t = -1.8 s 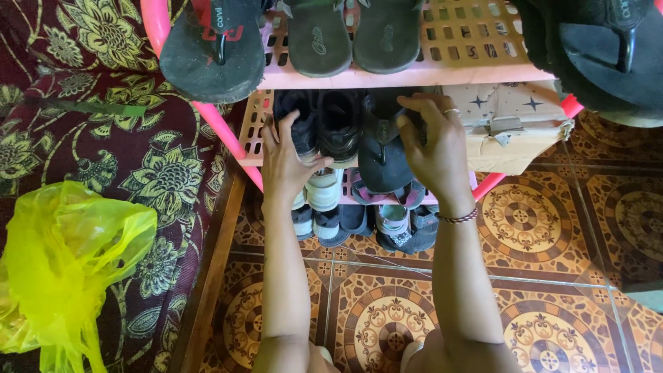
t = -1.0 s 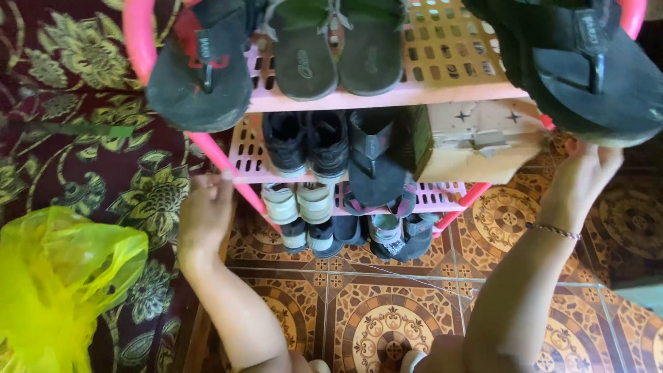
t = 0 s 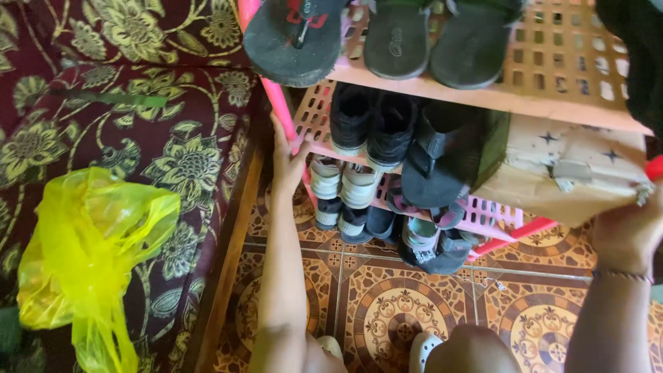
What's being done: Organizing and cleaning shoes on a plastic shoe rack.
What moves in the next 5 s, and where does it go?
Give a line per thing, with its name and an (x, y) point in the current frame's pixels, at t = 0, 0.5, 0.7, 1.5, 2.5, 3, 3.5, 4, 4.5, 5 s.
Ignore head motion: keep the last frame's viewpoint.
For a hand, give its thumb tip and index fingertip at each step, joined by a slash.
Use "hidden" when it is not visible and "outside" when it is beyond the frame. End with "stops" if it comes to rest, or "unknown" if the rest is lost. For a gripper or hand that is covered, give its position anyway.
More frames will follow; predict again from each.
pink plastic shoe rack: (466, 140) (499, 129) (524, 108) (528, 128) outside outside outside outside outside (573, 17)
left hand: (310, 140)/(272, 111) (373, 115)/(346, 81) (385, 103)/(366, 67) outside outside outside outside outside outside outside
right hand: outside/(646, 135) outside/(647, 211) outside/(654, 234) outside outside outside outside outside outside outside

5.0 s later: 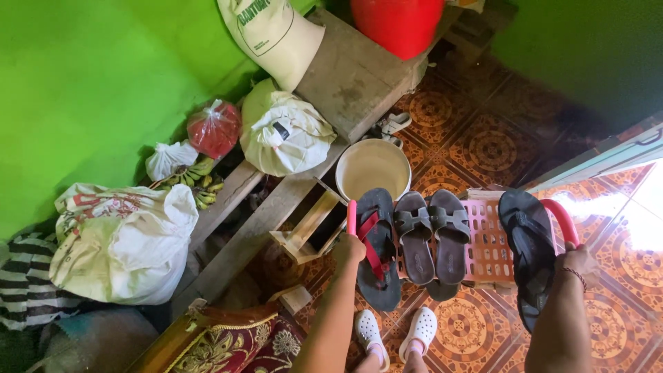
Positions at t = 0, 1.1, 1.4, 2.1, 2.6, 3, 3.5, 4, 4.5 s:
pink plastic shoe rack: (461, 243) (457, 238) (460, 234) (460, 221) (466, 202) (480, 203) (487, 208) (504, 215) (513, 212)
left hand: (357, 238)/(346, 239) (358, 231)/(347, 235) (359, 227)/(347, 228) (358, 212)/(349, 213) (354, 198)/(346, 191) (355, 187)/(351, 176) (358, 160)/(357, 158) (386, 145)/(380, 139) (390, 159)/(387, 156)
right hand: (569, 242)/(576, 248) (557, 234)/(562, 238) (564, 232)/(568, 237) (572, 224)/(577, 236) (588, 215)/(582, 221) (617, 215)/(606, 235) (636, 238)/(622, 263) (642, 266)/(623, 293) outside/(654, 271)

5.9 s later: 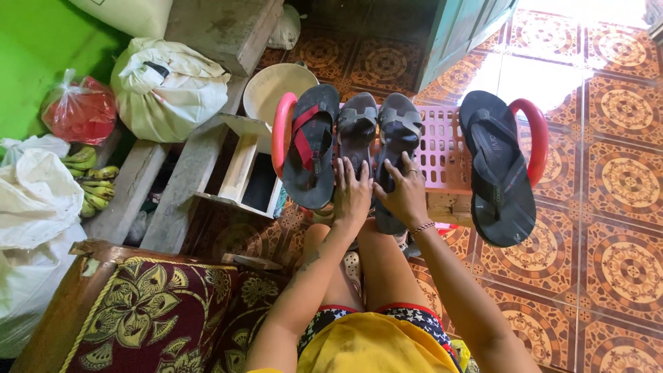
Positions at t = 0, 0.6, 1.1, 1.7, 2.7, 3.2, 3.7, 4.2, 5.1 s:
black flip-flop with red straps: (312, 146) (312, 146) (312, 146) (312, 146) (312, 146) (312, 143) (304, 144) (314, 152) (344, 198)
grey slide sandal: (356, 135) (358, 138) (358, 138) (358, 138) (358, 138) (356, 144) (384, 152) (383, 160) (383, 160)
grey slide sandal: (398, 135) (398, 140) (398, 140) (398, 140) (398, 140) (396, 146) (420, 155) (380, 195) (380, 195)
stacked pair of large black flip-flops: (496, 168) (496, 168) (513, 145) (513, 155) (469, 176) stops
left hand: (372, 179)/(363, 159) (412, 193)/(412, 172) (466, 203)/(468, 164) (457, 192)/(459, 167) (334, 174)/(342, 162) (318, 189)/(309, 165) (311, 187)/(298, 162) (294, 177)/(292, 164) (279, 179)/(294, 185)
right hand: (376, 185)/(387, 160) (452, 180)/(476, 158) (473, 203)/(520, 159) (480, 206)/(530, 177) (413, 183)/(425, 162) (366, 138)/(373, 139) (400, 137)/(405, 143) (344, 169)/(358, 153) (367, 210)/(362, 196)

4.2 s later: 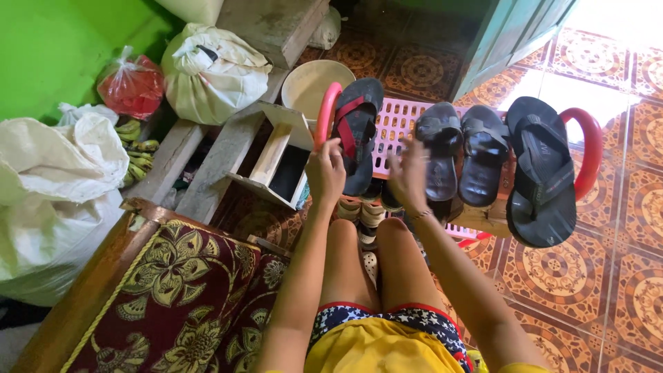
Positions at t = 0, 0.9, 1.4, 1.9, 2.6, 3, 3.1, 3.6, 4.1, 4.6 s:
black flip-flop with red straps: (356, 133) (381, 183) (420, 152) (390, 124) (393, 129) (390, 128) (392, 132) (391, 134) (391, 130) (387, 129)
black flip-flop with red straps: hidden (351, 114) (351, 114) (351, 114) (351, 114) (351, 114) (349, 118) (348, 120) (349, 129) (346, 125)
grey slide sandal: (439, 150) (439, 150) (439, 150) (439, 150) (434, 151) (431, 131) stops
grey slide sandal: (483, 155) (483, 155) (483, 155) (483, 155) (487, 140) (467, 146) stops
left hand: (337, 153)/(337, 140) (322, 154)/(334, 162) (345, 174)/(353, 173) (392, 173)/(383, 173) (386, 173)/(377, 173) (332, 159)/(336, 167) (328, 156)/(335, 168) (342, 159)/(331, 154) (333, 167)/(332, 173) (330, 165)/(336, 186)
right hand: (388, 152)/(405, 139) (412, 195)/(405, 182) (458, 100)/(443, 102) (440, 99)/(441, 100) (434, 120)/(444, 116) (397, 130)/(412, 115) (390, 131)/(409, 116) (399, 121)/(407, 122) (404, 121)/(405, 122) (395, 125)/(402, 125)

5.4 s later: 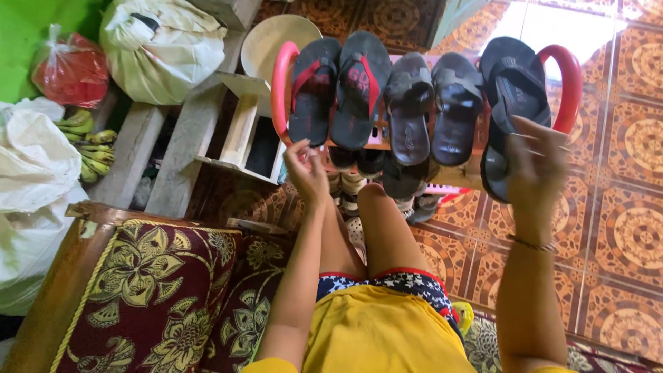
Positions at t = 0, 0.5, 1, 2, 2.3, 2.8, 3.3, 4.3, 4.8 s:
black sneaker: (342, 157) (342, 157) (344, 145) (318, 149) stops
black sneaker: (370, 162) (370, 162) (367, 147) (347, 149) stops
black flip-flop with wide grey straps: (403, 180) (403, 180) (403, 180) (408, 150) (408, 151) (381, 153) (393, 156) (403, 163) (403, 163)
cardboard box: (458, 174) (458, 174) (458, 174) (458, 174) (458, 174) (458, 174) (458, 174) (480, 161) (475, 162)
left hand: (310, 149)/(305, 143) (341, 165)/(336, 136) (349, 149)/(339, 137) (346, 163)/(328, 140) (356, 171)/(340, 148) (361, 181)/(348, 158) (380, 172)/(370, 152) (464, 155)/(448, 146) (452, 161)/(442, 149)
right hand: (518, 138)/(519, 123) (438, 189)/(441, 181) (367, 154)/(370, 147) (397, 150)/(407, 134) (398, 153)/(405, 140) (378, 151)/(380, 134) (392, 157)/(400, 137) (527, 162)/(525, 151) (526, 160)/(522, 150)

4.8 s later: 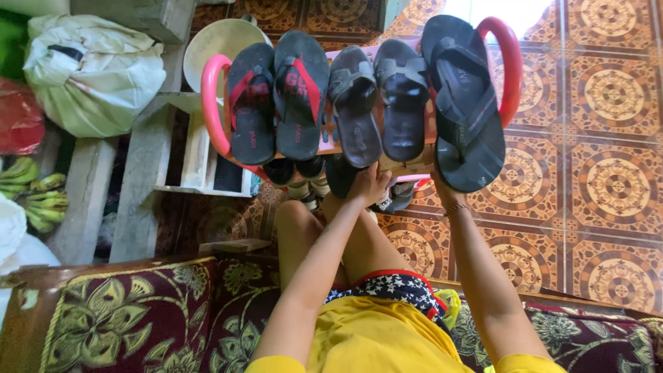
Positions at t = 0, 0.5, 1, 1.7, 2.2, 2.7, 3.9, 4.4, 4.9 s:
black flip-flop with red straps: (300, 95) (300, 95) (300, 95) (300, 95) (277, 123) (278, 127) (288, 119) stops
black flip-flop with red straps: (252, 104) (252, 104) (252, 104) (252, 104) (227, 143) (229, 145) (241, 129) stops
grey slide sandal: (354, 106) (354, 106) (329, 118) (336, 120) stops
grey slide sandal: (402, 99) (402, 99) (374, 109) (380, 118) stops
stacked pair of large black flip-flops: (463, 103) (463, 103) (463, 103) (463, 103) (463, 103) (463, 103) (463, 103) (451, 119) (429, 115)
cardboard box: (410, 166) (388, 178) stops
left hand: (390, 169)/(380, 159) (343, 181)/(344, 176) (335, 180)/(333, 181) (312, 190)/(318, 192) (243, 201)/(213, 187) (248, 185)/(214, 178) (346, 173)/(327, 146) (434, 95)/(443, 68) (413, 36)/(398, 20)
right hand: (461, 153)/(455, 145) (429, 183)/(421, 184) (380, 157)/(373, 166) (389, 174)/(374, 190) (241, 185)/(251, 155) (250, 177)/(267, 144) (382, 166)/(399, 142) (426, 199)/(461, 153) (425, 182)/(473, 142)

